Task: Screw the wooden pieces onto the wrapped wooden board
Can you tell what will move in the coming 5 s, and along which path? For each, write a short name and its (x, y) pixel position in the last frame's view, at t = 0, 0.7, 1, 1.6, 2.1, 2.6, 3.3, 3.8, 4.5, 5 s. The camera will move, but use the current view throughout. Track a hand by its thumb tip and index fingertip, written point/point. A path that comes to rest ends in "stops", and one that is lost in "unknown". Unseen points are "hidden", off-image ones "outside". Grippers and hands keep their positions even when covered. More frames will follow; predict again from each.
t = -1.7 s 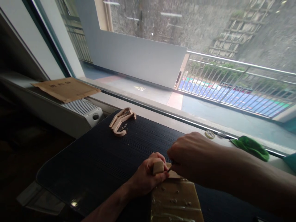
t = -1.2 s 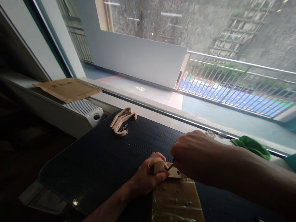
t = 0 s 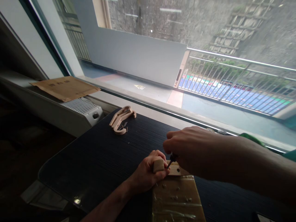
black-handled screwdriver: (173, 158) (172, 159) (175, 159) (173, 158) (176, 156) (185, 154) (177, 157) (170, 164) (175, 166) (189, 167)
curved wooden hook piece: (172, 170) (172, 169) (172, 170) (172, 169) (173, 170) (173, 170) (173, 170) (173, 170) (177, 172) (186, 173)
left hand: (169, 172)/(166, 172) (169, 173)/(165, 172) (169, 173)/(166, 172) (169, 173)/(165, 172) (168, 173)/(167, 172) (168, 173)/(167, 172) (168, 173)/(166, 172) (169, 173)/(165, 172) (174, 174)/(169, 174) (184, 176)/(178, 173)
right hand: (184, 160)/(179, 163) (184, 160)/(181, 166) (185, 160)/(185, 165) (185, 159)/(183, 163) (179, 150)/(188, 156) (189, 151)/(191, 160) (189, 158)/(190, 168) (182, 163)/(185, 169) (190, 163)/(192, 172) (200, 168)/(203, 174)

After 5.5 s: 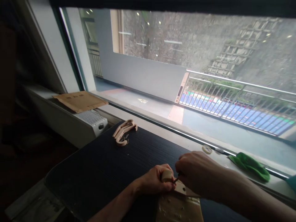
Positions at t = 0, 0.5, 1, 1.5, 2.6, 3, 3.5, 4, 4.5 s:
black-handled screwdriver: (177, 178) (180, 193) (185, 187) (181, 179) (181, 176) (184, 173) stops
left hand: (176, 192)/(172, 186) (167, 190)/(174, 176) (156, 199)/(172, 175) (171, 189)/(174, 184) (175, 187)/(172, 186) stops
right hand: (189, 177)/(188, 183) (185, 187)/(182, 182) (192, 186)/(188, 185) (189, 180)/(189, 183) (191, 177)/(188, 182) stops

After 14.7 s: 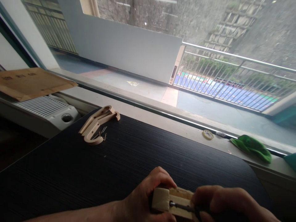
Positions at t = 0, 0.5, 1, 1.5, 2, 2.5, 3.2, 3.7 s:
black-handled screwdriver: hidden (193, 211) (191, 209) (191, 214) (191, 216) (189, 214) (185, 215) (184, 218)
left hand: outside/(175, 192) (176, 218)/(173, 212) (175, 214)/(169, 209) (175, 215)/(170, 210) (175, 212)/(170, 211) (176, 214)/(167, 213) stops

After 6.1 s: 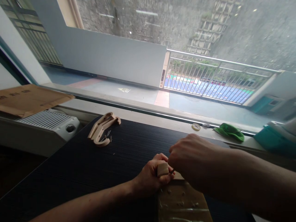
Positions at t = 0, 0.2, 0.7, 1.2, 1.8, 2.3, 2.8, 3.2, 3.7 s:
black-handled screwdriver: (173, 171) (177, 168) (188, 163) (183, 163) (177, 167) (175, 169) (179, 167) (178, 169) (175, 170)
left hand: (174, 179)/(167, 181) (174, 178)/(171, 179) (174, 180)/(173, 177) (174, 179)/(171, 179) (174, 181)/(171, 177) (174, 183)/(169, 178) (173, 182)/(173, 174) (174, 182)/(169, 178) (171, 184)/(171, 175)
right hand: (188, 172)/(190, 180) (188, 165)/(192, 174) (194, 164)/(194, 172) (190, 167)/(195, 175) (187, 167)/(190, 177) (187, 167)/(190, 178) (190, 166)/(193, 177) (190, 170)/(193, 181) (191, 168)/(195, 179)

